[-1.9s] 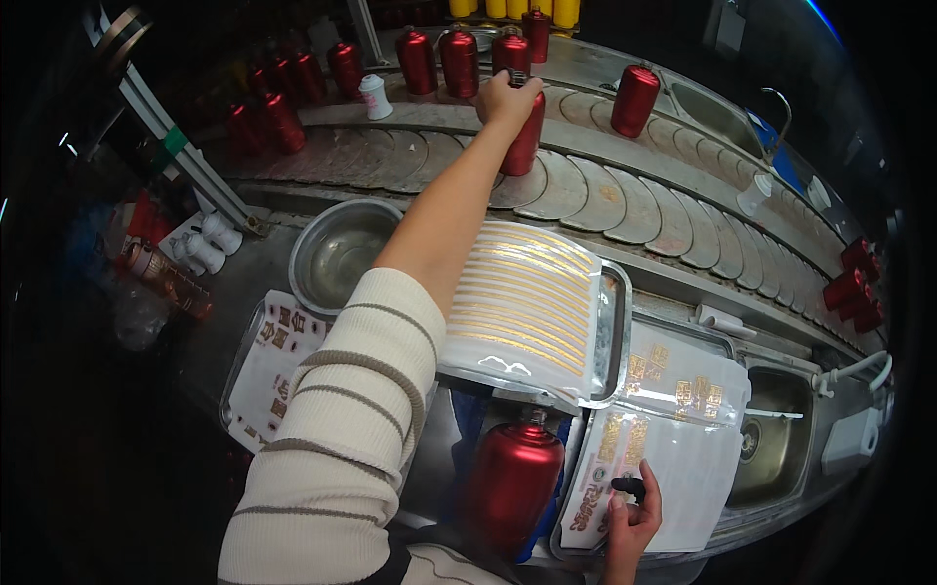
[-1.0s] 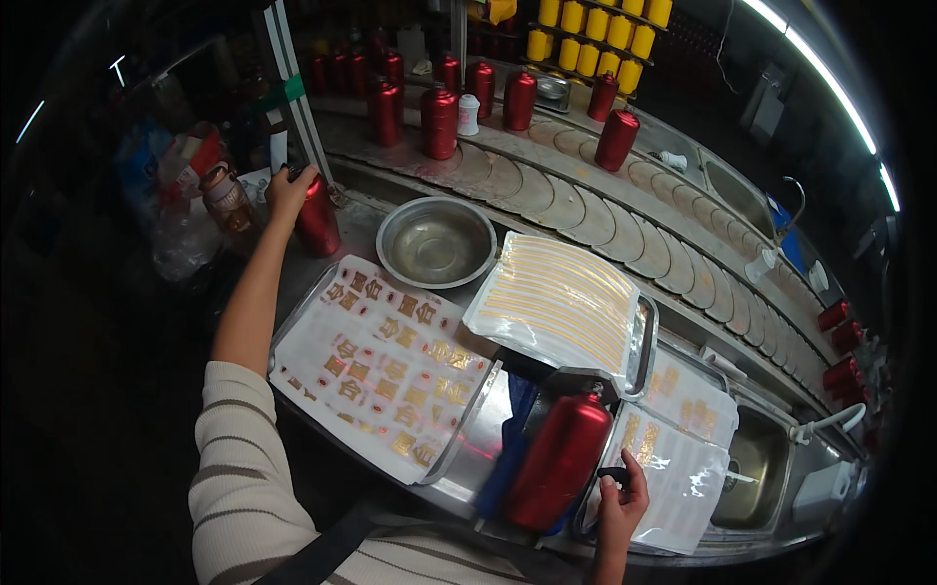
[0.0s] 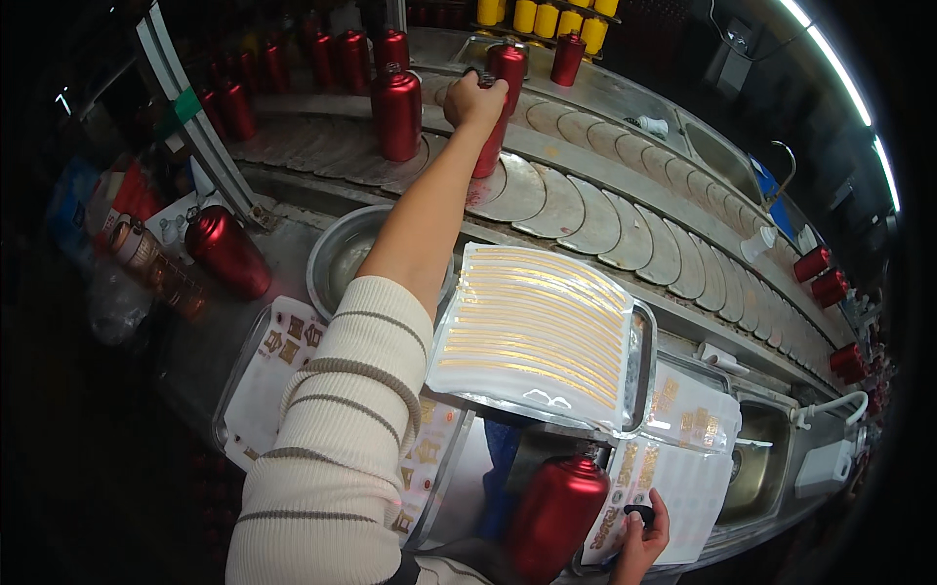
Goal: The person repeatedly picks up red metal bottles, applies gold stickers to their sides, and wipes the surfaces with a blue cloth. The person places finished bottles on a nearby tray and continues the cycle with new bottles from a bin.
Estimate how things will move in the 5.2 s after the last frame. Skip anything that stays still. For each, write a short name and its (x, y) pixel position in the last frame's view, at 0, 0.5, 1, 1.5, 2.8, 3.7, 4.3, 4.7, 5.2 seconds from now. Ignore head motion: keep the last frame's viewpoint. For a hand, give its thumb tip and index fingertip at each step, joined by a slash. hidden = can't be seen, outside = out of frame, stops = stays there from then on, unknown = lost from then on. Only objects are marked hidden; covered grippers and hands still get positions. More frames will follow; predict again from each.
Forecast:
red metal bottle: (488, 135) (545, 148) (279, 273) (184, 310) (176, 306) stops
red metal bottle: (397, 114) (397, 114) (397, 114) (397, 114) (655, 201) (143, 323) (145, 360) stops
small dark blue scraper: hidden hidden (627, 548) hidden hidden (673, 484) (650, 545) (633, 569) (652, 511)
left hand: (506, 84)/(483, 91) (557, 101)/(534, 106) (268, 161)/(279, 159) (164, 260)/(164, 259) (195, 346)/(162, 308) (153, 322)/(120, 338) (321, 411)/(299, 378) (444, 323)/(402, 304) (562, 370)/(570, 336)
right hand: (632, 516)/(653, 491) (632, 515)/(650, 489) (649, 498)/(668, 469) (573, 164)/(634, 135) (663, 183)/(693, 160) (669, 410)/(695, 323) (663, 492)/(681, 449) (647, 525)/(666, 489) (655, 459)/(669, 412)

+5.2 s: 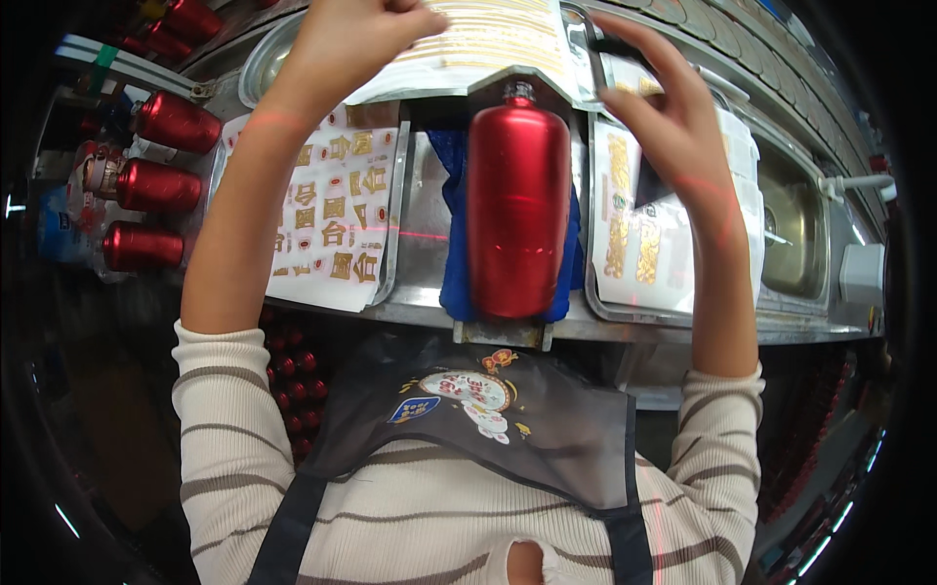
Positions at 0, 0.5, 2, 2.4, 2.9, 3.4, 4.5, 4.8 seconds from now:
red metal bottle: (518, 205) (518, 205) (512, 197) (507, 196) (510, 200) (511, 191) stops
thin gold sticker strip: hidden (673, 222) (545, 273) (539, 274) (543, 273) (538, 265) (522, 267) (535, 264)
small dark blue scraper: (651, 183) (734, 341) (609, 351) (608, 355) (610, 349) (598, 340) (599, 347) (600, 339)
left hand: (447, 21)/outside (619, 200)/(626, 142) (498, 255)/(472, 183) (492, 266)/(464, 188) (502, 268)/(467, 187) (468, 292)/(483, 274) (467, 293)/(472, 258) (471, 283)/(497, 266)
right hand: (614, 98)/(600, 40) (704, 254)/(700, 242) (589, 281)/(592, 289) (592, 283)/(592, 293) (594, 282)/(594, 292) (572, 267)/(584, 277) (570, 276)/(572, 278) (571, 265)/(573, 269)

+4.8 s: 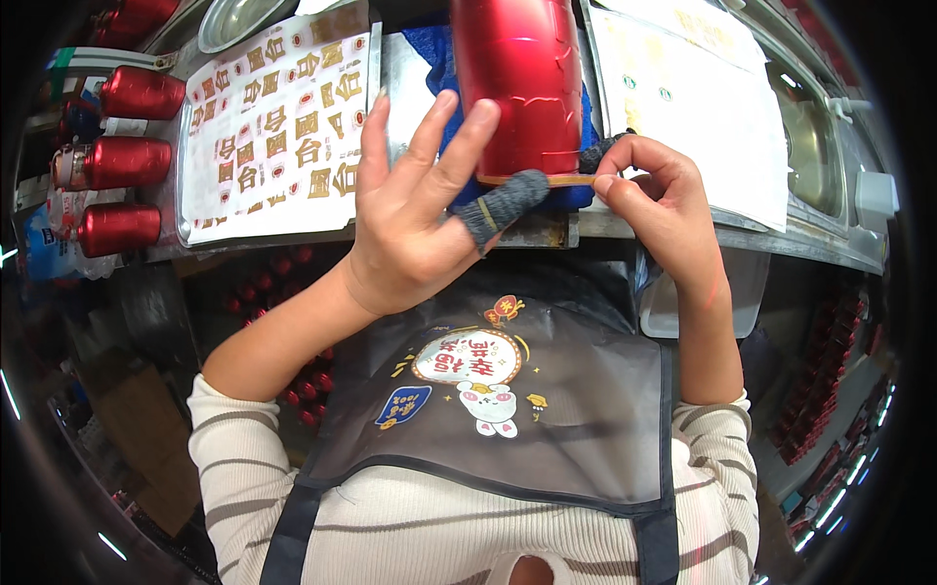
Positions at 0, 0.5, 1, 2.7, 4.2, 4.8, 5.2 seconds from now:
red metal bottle: (517, 85) (505, 77) (512, 80) (503, 95) (498, 92) (494, 77) (494, 91)
thin gold sticker strip: (556, 180) (535, 181) (544, 181) (516, 177) (528, 182) (526, 177) (514, 183)
small dark blue scraper: (641, 269) (629, 264) (648, 271) (621, 262) (632, 273) (612, 269) (615, 270)
left hand: (481, 210)/(511, 182) (511, 192)/(523, 124) (463, 211)/(477, 174) (491, 197)/(481, 124) (468, 218)/(470, 184) (499, 186)/(514, 127) (457, 223)/(455, 184)
right hand: (600, 181)/(602, 186) (584, 185)/(587, 185) (604, 183)/(606, 189) (574, 179)/(578, 179) (589, 181)/(590, 185) (566, 181)/(570, 182) (571, 183)/(575, 185)

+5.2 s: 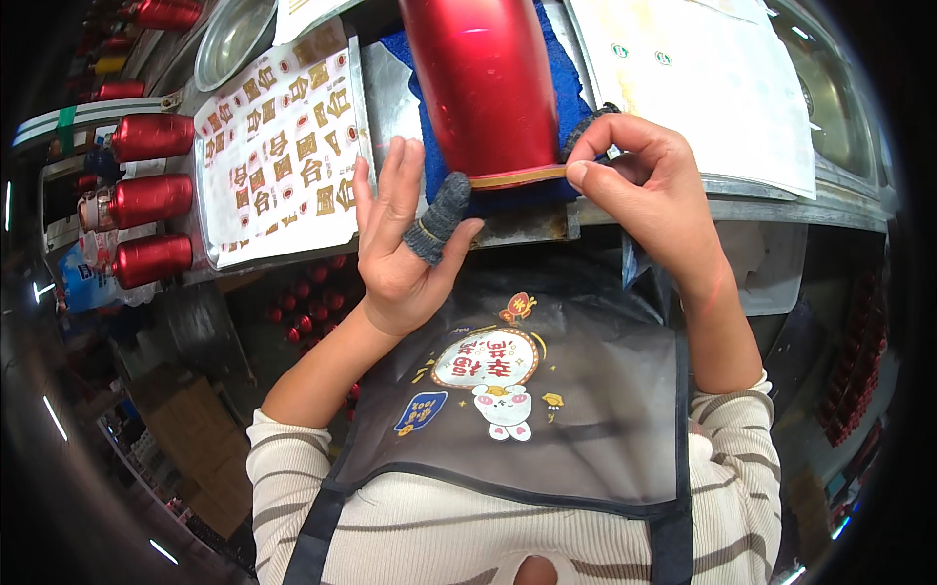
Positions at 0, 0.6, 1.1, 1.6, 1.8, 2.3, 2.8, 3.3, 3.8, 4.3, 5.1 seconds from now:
red metal bottle: (483, 85) (480, 75) (490, 83) (481, 82) (479, 81) (481, 85) (476, 77) (475, 69) (475, 70) (471, 62) (485, 57)
thin gold sticker strip: (517, 178) (531, 174) (522, 175) (509, 172) (513, 172) (504, 170) (488, 174) (514, 177) (504, 175) (515, 167) (532, 166)
small dark blue scraper: (630, 260) (629, 256) (596, 261) (562, 267) (580, 261) (558, 264) (580, 257) (585, 261) (590, 265) (595, 268) (479, 184)
left hand: (468, 224)/(458, 187) (517, 181)/(510, 120) (485, 231)/(463, 185) (499, 222)/(490, 180) (487, 229)/(472, 183) (480, 224)/(473, 188) (498, 184)/(506, 143) (468, 229)/(454, 185) (469, 219)/(467, 175) (502, 207)/(520, 172) (503, 163)/(458, 64)
right hand: (575, 172)/(580, 174) (569, 169)/(576, 172) (497, 184)/(570, 128) (518, 167)/(565, 137) (538, 161)/(562, 142) (505, 175)/(561, 134) (557, 164)/(557, 138) (481, 189)/(542, 120) (515, 163)/(543, 123) (606, 173)/(597, 146) (546, 229)/(511, 207)

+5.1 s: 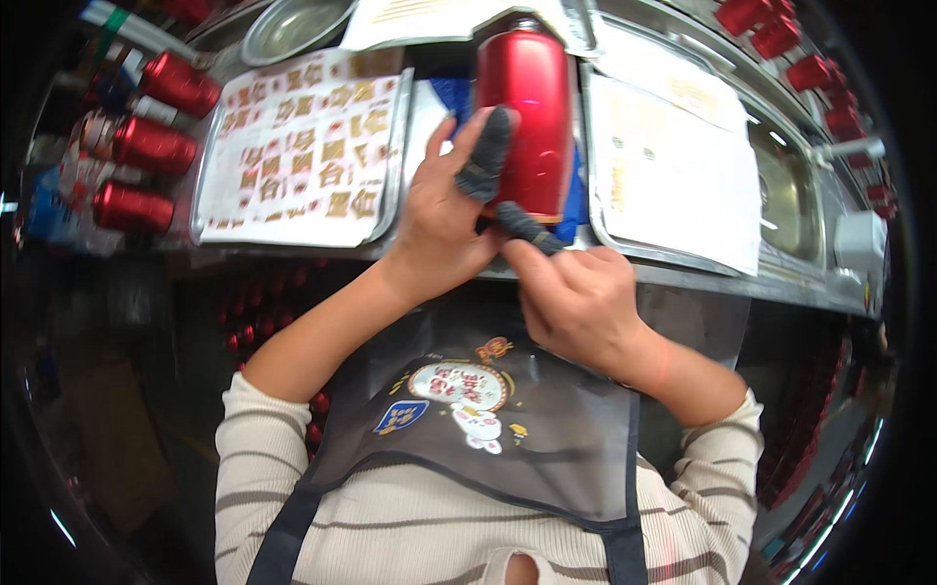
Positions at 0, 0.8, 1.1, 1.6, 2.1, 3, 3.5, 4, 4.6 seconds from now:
red metal bottle: (524, 123) (516, 129) (511, 141) (523, 139) (537, 135) (547, 137) (549, 136) (551, 140) (553, 145)
thin gold sticker strip: (536, 218) (512, 231) (506, 243) (513, 248) (529, 239) (539, 243) (539, 245) (541, 249) (540, 254)
square gold character sticker: hidden (712, 105) (683, 99) (688, 93) (621, 102) (550, 99) (554, 101) (557, 109) (559, 112)
small dark blue scraper: (488, 224) (691, 213) (701, 150) (718, 148) (720, 201) (648, 169) (619, 229) (629, 229) (621, 236)
left hand: (507, 213)/(508, 122) (492, 229)/(494, 126) (492, 246)/(472, 138) (509, 250)/(474, 126) (530, 236)/(497, 114) (544, 146)/(510, 118) (540, 136)/(512, 119) (521, 116)/(514, 107) (547, 137)/(519, 108)
right hand: (533, 273)/(512, 248) (685, 149)/(685, 133) (683, 106)/(680, 94) (700, 91)/(702, 87) (652, 111)/(656, 94) (577, 71)/(578, 58) (567, 127)/(607, 92) (592, 126)/(610, 93) (574, 134)/(612, 97)

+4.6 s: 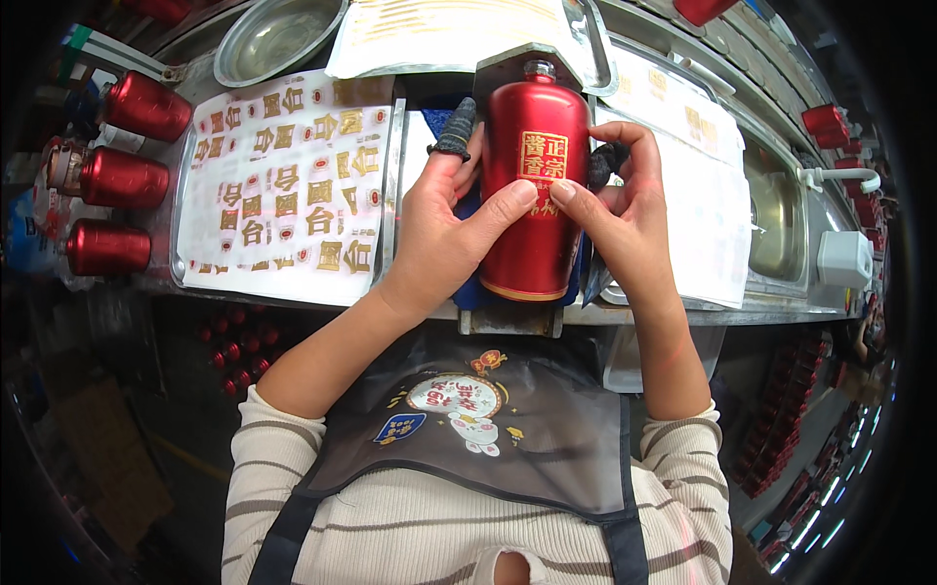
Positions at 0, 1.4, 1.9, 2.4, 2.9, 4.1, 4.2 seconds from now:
thin gold sticker strip: (523, 294) (543, 275) (525, 287) (520, 297) hidden (512, 297) (512, 297)
small dark blue scraper: (596, 275) hidden (568, 217) (545, 221) (619, 128) (661, 280) (657, 279)
left hand: (529, 188)/(500, 142) (499, 179)/(511, 140) (489, 186)/(495, 145) (508, 199)/(515, 137) (530, 303)/(552, 258) (277, 173)/(279, 164) (244, 177)/(242, 168)
right hand: (556, 181)/(594, 132) (552, 105)/(523, 81) (578, 204)/(575, 186) (564, 239)/(558, 229) (610, 136)/(628, 118) (655, 236)/(647, 216) (651, 235)/(642, 215)

